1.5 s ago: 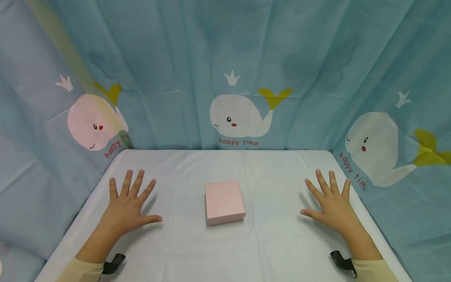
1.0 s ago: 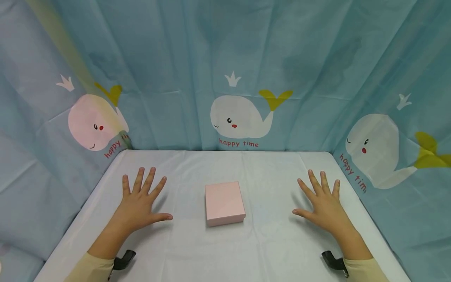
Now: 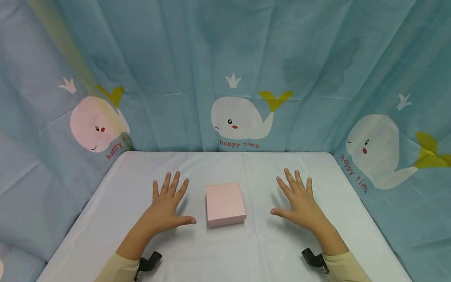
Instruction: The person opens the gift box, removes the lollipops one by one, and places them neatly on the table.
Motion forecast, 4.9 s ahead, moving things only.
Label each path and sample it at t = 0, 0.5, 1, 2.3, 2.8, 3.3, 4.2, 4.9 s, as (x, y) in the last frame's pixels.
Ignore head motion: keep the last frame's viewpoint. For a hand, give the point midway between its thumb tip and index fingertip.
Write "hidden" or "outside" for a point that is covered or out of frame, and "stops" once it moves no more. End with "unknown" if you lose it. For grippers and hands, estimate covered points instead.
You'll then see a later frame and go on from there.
left hand: (186, 202) (194, 202) (199, 208) (207, 211) stops
right hand: (271, 196) (255, 198) (244, 205) (237, 210) stops

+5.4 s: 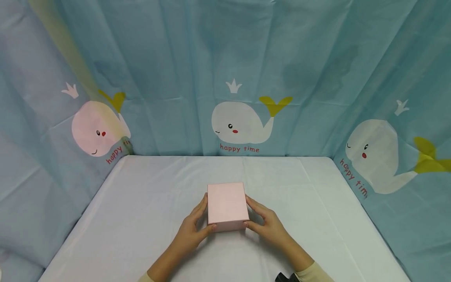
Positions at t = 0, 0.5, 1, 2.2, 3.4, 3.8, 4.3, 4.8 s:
pink square box lid: (227, 203) (228, 200) (227, 197) (222, 190) stops
left hand: (207, 212) (205, 212) (202, 210) (198, 206) stops
right hand: (240, 212) (243, 209) (242, 204) (240, 200) (238, 203) stops

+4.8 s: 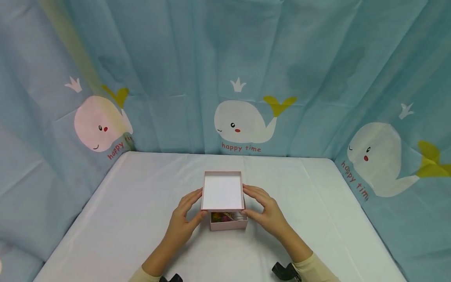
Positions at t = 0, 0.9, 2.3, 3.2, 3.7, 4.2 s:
pink square box lid: (223, 191) (198, 194) (164, 211) (167, 214) stops
left hand: (200, 203) (174, 207) (138, 222) (142, 230) (142, 228) (146, 216)
right hand: (238, 202) (212, 205) (171, 220) (175, 224) stops

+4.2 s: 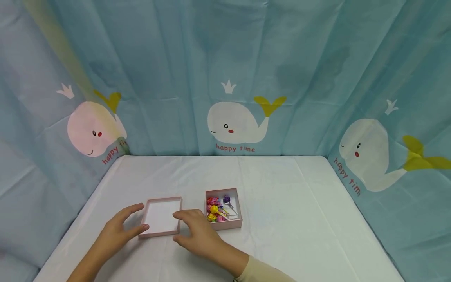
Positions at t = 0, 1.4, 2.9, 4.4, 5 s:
pink lollipop: (216, 201) (216, 201) (214, 199) (246, 181) (249, 188)
left hand: (140, 218) (200, 206) (207, 205) (206, 208) (205, 209)
right hand: (167, 228) (214, 193) (206, 201) (242, 181) (245, 189)

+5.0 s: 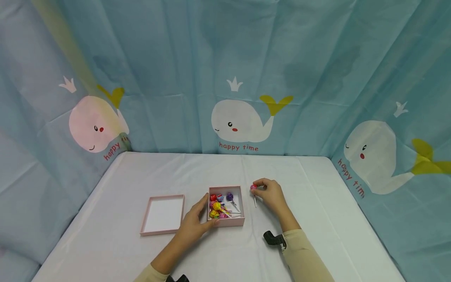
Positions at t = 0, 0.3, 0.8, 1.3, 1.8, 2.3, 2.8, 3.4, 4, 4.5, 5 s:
yellow lollipop: (217, 206) (217, 206) (217, 206) (217, 206) (217, 206) (217, 206) (217, 206) (217, 206) (217, 206) (218, 202) (231, 189)
right hand: (248, 189) (248, 190) (247, 190) (248, 187) (244, 184) (228, 190) (212, 202) (211, 207) (211, 208) (212, 203) (225, 190)

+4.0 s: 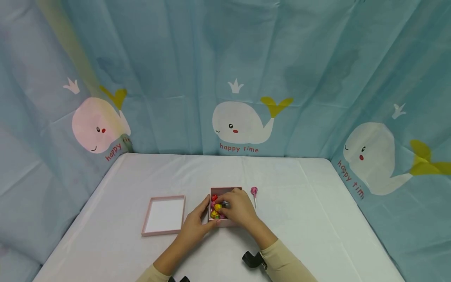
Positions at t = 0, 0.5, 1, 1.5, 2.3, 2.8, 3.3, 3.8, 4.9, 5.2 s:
yellow lollipop: (218, 207) (219, 202) (232, 189) (249, 179) (265, 182) (265, 188) stops
right hand: (212, 208) (213, 203) (226, 190) (243, 180) (261, 183) (261, 188) (261, 190) (262, 187) (232, 194) (223, 203)

